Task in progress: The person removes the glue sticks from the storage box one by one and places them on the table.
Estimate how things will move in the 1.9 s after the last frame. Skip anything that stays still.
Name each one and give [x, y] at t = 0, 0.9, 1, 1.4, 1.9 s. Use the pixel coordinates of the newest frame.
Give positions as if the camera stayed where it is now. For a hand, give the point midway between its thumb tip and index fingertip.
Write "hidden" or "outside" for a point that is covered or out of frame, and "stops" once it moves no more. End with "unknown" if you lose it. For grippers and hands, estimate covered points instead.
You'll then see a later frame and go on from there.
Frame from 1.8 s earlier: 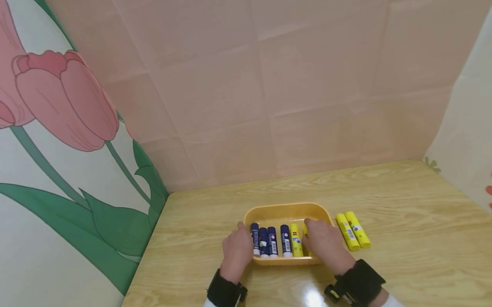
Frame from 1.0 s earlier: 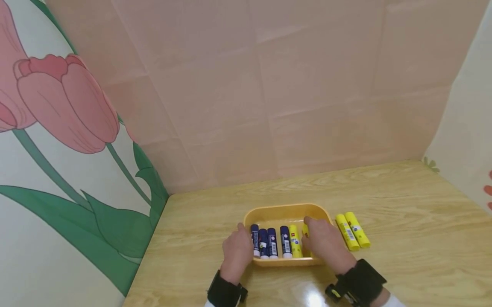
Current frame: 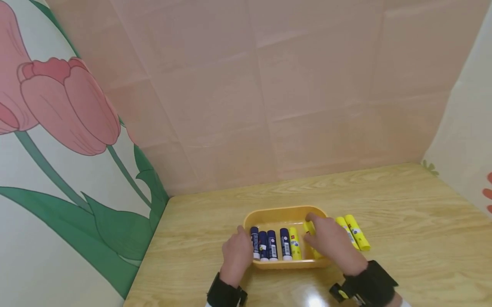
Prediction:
yellow glue stick: [313, 240] [325, 231] [327, 231] [334, 228] [344, 221]
right hand: [319, 228] [331, 219] [332, 218] [339, 214] [351, 211]

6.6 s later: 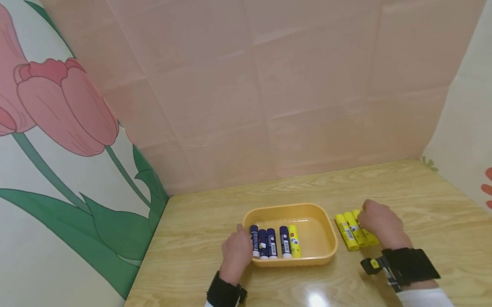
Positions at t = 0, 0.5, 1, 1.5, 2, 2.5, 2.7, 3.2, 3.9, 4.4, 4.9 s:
yellow glue stick: [294, 241] [294, 241] [294, 241] [294, 241] [294, 241] [294, 241] [298, 239] [299, 237] [301, 239] [304, 235] [311, 229]
right hand: [377, 214] [355, 203] [325, 214] [313, 229] [312, 230] [309, 231] [311, 231] [312, 233] [310, 236] [311, 231] [316, 223]

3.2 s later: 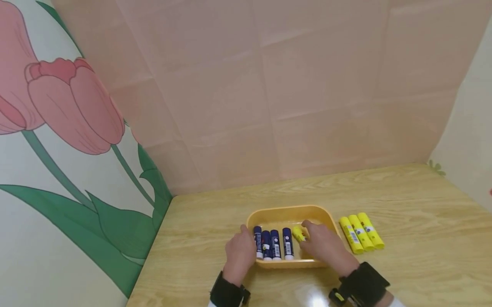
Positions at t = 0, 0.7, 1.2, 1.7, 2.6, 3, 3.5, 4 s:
yellow glue stick: [303, 239] [305, 241] [308, 237] [315, 231] [336, 225] [348, 220] [360, 219] [370, 218]
right hand: [316, 236] [314, 238] [315, 233] [321, 225] [343, 215] [354, 212] [367, 211] [378, 212]

